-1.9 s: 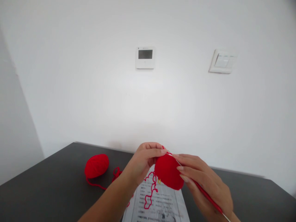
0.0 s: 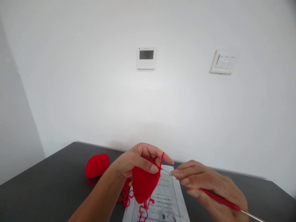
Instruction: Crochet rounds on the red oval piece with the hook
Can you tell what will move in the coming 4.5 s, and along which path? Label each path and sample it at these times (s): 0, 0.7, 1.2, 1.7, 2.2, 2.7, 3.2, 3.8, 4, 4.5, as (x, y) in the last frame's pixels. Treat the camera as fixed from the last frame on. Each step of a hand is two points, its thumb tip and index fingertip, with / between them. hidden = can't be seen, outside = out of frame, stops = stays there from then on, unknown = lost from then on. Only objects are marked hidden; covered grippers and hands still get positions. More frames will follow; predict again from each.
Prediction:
red oval crochet piece: (146, 181) (154, 183) (161, 178) (161, 181) (162, 175) (164, 170) (166, 174) (165, 170) (166, 171) (171, 166)
crochet hook with red handle: (219, 199) (214, 201) (216, 193) (219, 185) (220, 194) (209, 194) (197, 190) (195, 191) (197, 193) (194, 191)
left hand: (159, 172)/(171, 163) (168, 176)/(173, 164) (168, 163)/(172, 154) (168, 167)/(172, 159) (164, 163)/(170, 156) (161, 160)/(171, 156) (164, 162)/(173, 164) (165, 159)/(171, 149) (170, 160)/(173, 148) (175, 158)/(175, 146)
right hand: (189, 189)/(183, 187) (183, 186)/(177, 186) (185, 175)/(180, 175) (194, 175)/(187, 178) (190, 176)/(184, 183) (182, 173)/(176, 175) (176, 171)/(171, 175) (176, 172)/(169, 167) (178, 175)/(171, 169) (178, 169)/(172, 163)

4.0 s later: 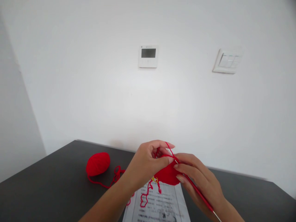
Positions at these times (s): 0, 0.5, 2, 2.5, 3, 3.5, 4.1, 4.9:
red oval crochet piece: (168, 170) (173, 165) (162, 164) (160, 167) (163, 183) (163, 172) (167, 171) (161, 182)
crochet hook with red handle: (199, 192) (196, 190) (204, 185) (213, 186) (214, 201) (214, 192) (213, 201) (207, 201)
left hand: (172, 159)/(175, 147) (177, 157)/(177, 145) (161, 156)/(169, 154) (162, 160)/(164, 161) (170, 172)/(171, 167) (170, 156)/(173, 155) (171, 152)/(168, 154) (176, 173)/(180, 158)
right hand: (180, 174)/(173, 168) (180, 168)/(174, 162) (183, 171)/(172, 169) (185, 175)/(177, 175) (185, 181)/(175, 180) (187, 175)/(178, 175) (187, 176)/(178, 173) (179, 180)/(172, 178)

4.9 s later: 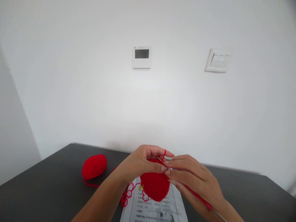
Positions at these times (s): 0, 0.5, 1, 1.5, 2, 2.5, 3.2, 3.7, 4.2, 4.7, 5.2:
red oval crochet piece: (155, 181) (146, 174) (143, 172) (144, 174) (151, 177) (157, 173) (156, 175) (157, 179) (156, 179) (158, 171) (162, 172)
crochet hook with red handle: (198, 196) (205, 202) (212, 195) (211, 188) (207, 193) (207, 188) (210, 183) (211, 182) (212, 185) (200, 190) (190, 187)
left hand: (169, 171)/(174, 157) (161, 166)/(166, 153) (156, 168)/(165, 160) (156, 169)/(164, 163) (163, 170)/(167, 159) (164, 161)/(167, 153) (159, 162)/(165, 161) (162, 164)/(167, 157) (161, 164)/(167, 158) (155, 159)/(165, 152) (161, 158)/(167, 149)
right hand: (172, 177)/(165, 177) (178, 182)/(170, 180) (183, 184)/(174, 182) (182, 182)/(178, 182) (178, 176)/(172, 177) (180, 172)/(172, 174) (183, 173)/(177, 178) (183, 171)/(176, 173) (184, 176)/(176, 178) (177, 174)/(168, 173) (171, 168)/(165, 165)

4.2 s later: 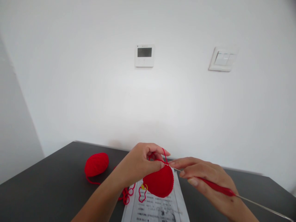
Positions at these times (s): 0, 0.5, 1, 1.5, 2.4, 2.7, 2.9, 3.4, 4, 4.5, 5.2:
red oval crochet piece: (159, 179) (160, 171) (165, 172) (168, 168) (162, 161) (158, 166) (157, 170) (155, 173) (157, 179) (164, 164) (162, 167)
crochet hook with red handle: (216, 187) (204, 192) (193, 188) (190, 190) (196, 178) (197, 177) (201, 178) (209, 178) (197, 197) (201, 188) (199, 200)
left hand: (163, 165)/(170, 159) (157, 159)/(167, 153) (164, 158)/(169, 149) (173, 158)/(173, 148) (159, 151)/(167, 144) (160, 155)/(168, 152) (160, 159)/(167, 158) (159, 162)/(163, 164) (165, 168)/(166, 166) (169, 147)/(172, 153) (167, 148)/(165, 151)
right hand: (187, 178)/(179, 179) (180, 174)/(170, 173) (174, 169)/(168, 165) (173, 169)/(167, 164) (177, 166)/(168, 163) (178, 167)/(167, 163) (178, 169)/(170, 168) (182, 170)/(175, 173) (172, 179)/(164, 175) (180, 169)/(171, 165) (178, 174)/(170, 169)

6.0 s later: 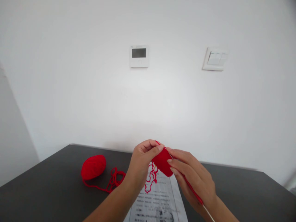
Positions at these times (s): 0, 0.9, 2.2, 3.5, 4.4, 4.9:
red oval crochet piece: (163, 161) (157, 174) (142, 169) (142, 173) (148, 174) (154, 171)
crochet hook with red handle: (192, 189) (197, 187) (206, 192) (202, 184) (203, 176) (196, 189)
left hand: (164, 146)/(161, 149) (167, 164)/(169, 152) (154, 166)/(162, 159) (152, 172)/(160, 165) (160, 172)/(161, 170) (165, 165)/(167, 153)
right hand: (175, 168)/(167, 163) (173, 171)/(166, 172) (180, 181)/(171, 179) (177, 179)/(172, 181) (184, 172)/(179, 175) (173, 172)/(165, 171)

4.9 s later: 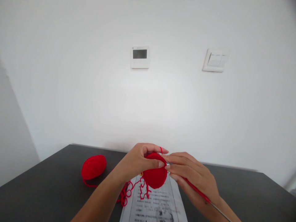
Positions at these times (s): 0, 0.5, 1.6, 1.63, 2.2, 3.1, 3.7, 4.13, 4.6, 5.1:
red oval crochet piece: (154, 171) (157, 172) (157, 173) (158, 173) (163, 171) (161, 164) (162, 164) (158, 163) (157, 177) (156, 181)
crochet hook with red handle: (196, 189) (201, 177) (206, 182) (205, 182) (194, 181) (191, 190) (188, 185) (193, 183) (210, 167) (199, 164)
left hand: (165, 165)/(167, 154) (163, 159)/(164, 154) (158, 159)/(163, 157) (158, 158)/(163, 157) (161, 157)/(167, 149) (163, 145)/(160, 154) (160, 154)/(165, 153) (156, 152)/(164, 149) (166, 162)/(168, 152) (165, 169)/(167, 159)
right hand: (174, 172)/(165, 171) (178, 166)/(171, 167) (180, 169)/(174, 173) (180, 169)/(173, 173) (174, 166)/(168, 166) (173, 170)/(167, 166) (172, 168)/(165, 164) (175, 168)/(166, 167) (188, 161)/(180, 166) (190, 158)/(186, 167)

